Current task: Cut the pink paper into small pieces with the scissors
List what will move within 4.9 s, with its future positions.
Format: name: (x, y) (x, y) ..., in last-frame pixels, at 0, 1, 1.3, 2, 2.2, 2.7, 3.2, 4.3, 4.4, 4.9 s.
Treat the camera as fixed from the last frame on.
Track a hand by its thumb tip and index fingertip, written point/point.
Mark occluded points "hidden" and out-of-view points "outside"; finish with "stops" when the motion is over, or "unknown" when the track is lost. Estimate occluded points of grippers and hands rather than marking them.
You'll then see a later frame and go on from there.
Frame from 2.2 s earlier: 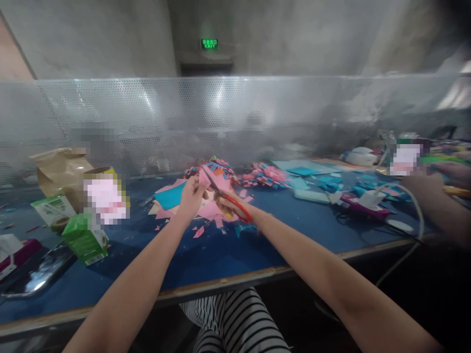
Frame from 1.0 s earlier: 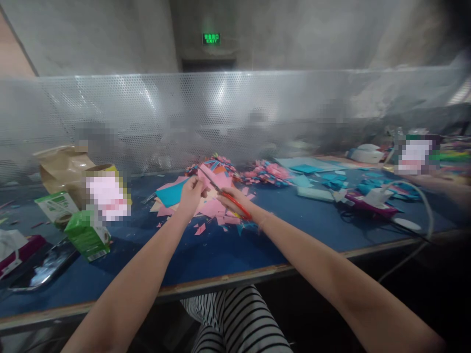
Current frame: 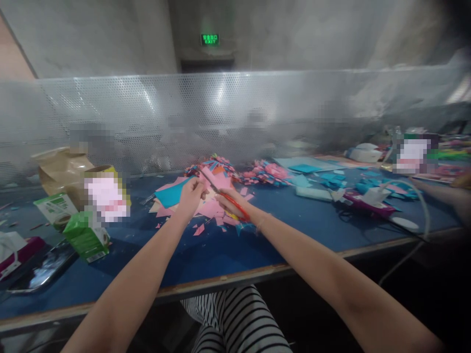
red-handled scissors: (222, 193) (221, 194) (233, 190) hidden hidden hidden hidden hidden hidden hidden
small piece of pink paper: (205, 179) (209, 186) (207, 190) (214, 194) (216, 193) (216, 191) (215, 191) (219, 192) stops
left hand: (205, 182)/(205, 188) (210, 186)/(208, 194) (210, 186)/(209, 189) (214, 192)/(208, 193) (215, 195)/(210, 194) (218, 191)/(217, 195) (216, 199)/(213, 195) (217, 192)/(217, 192) (219, 193)/(215, 191) (220, 198)/(216, 197)
right hand: (215, 197)/(221, 202) (215, 195)/(221, 202) (226, 192)/(227, 187) (220, 195)/(220, 199) (220, 196)/(220, 198) (217, 197)/(223, 198) (218, 196)/(221, 193) (227, 193)/(221, 189) (226, 191)/(220, 187) (220, 189)/(219, 187)

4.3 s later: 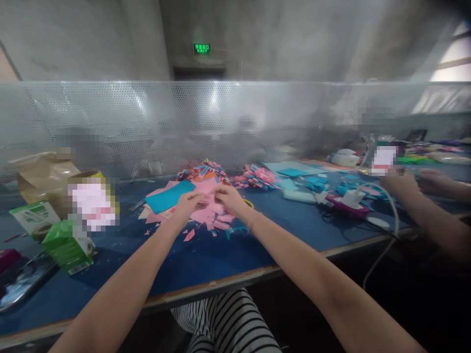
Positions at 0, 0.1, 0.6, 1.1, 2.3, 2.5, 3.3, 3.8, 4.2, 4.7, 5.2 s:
left hand: (206, 197)/(207, 197) (209, 198)/(205, 197) (210, 203)/(206, 202) (214, 203)/(208, 204) (209, 199)/(203, 200) (211, 201)/(204, 200) (209, 204)/(205, 201) (203, 195)/(202, 198) (205, 196)/(204, 201) (206, 207)/(207, 211) (210, 210)/(209, 211)
right hand: (217, 197)/(211, 194) (216, 196)/(210, 192) (210, 194)/(209, 192) (211, 194)/(208, 193) (211, 196)/(210, 193) (213, 195)/(211, 193) (217, 191)/(216, 188) (210, 199)/(208, 200) (212, 198)/(210, 198) (209, 199)/(215, 203) (217, 188)/(218, 191)

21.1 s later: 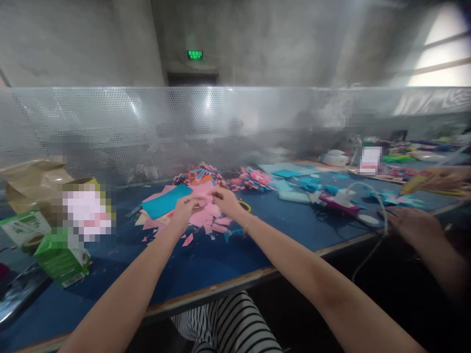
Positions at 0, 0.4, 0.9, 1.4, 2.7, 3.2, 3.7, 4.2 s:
right hand: (215, 200)/(207, 196) (216, 198)/(208, 197) (209, 198)/(206, 198) stops

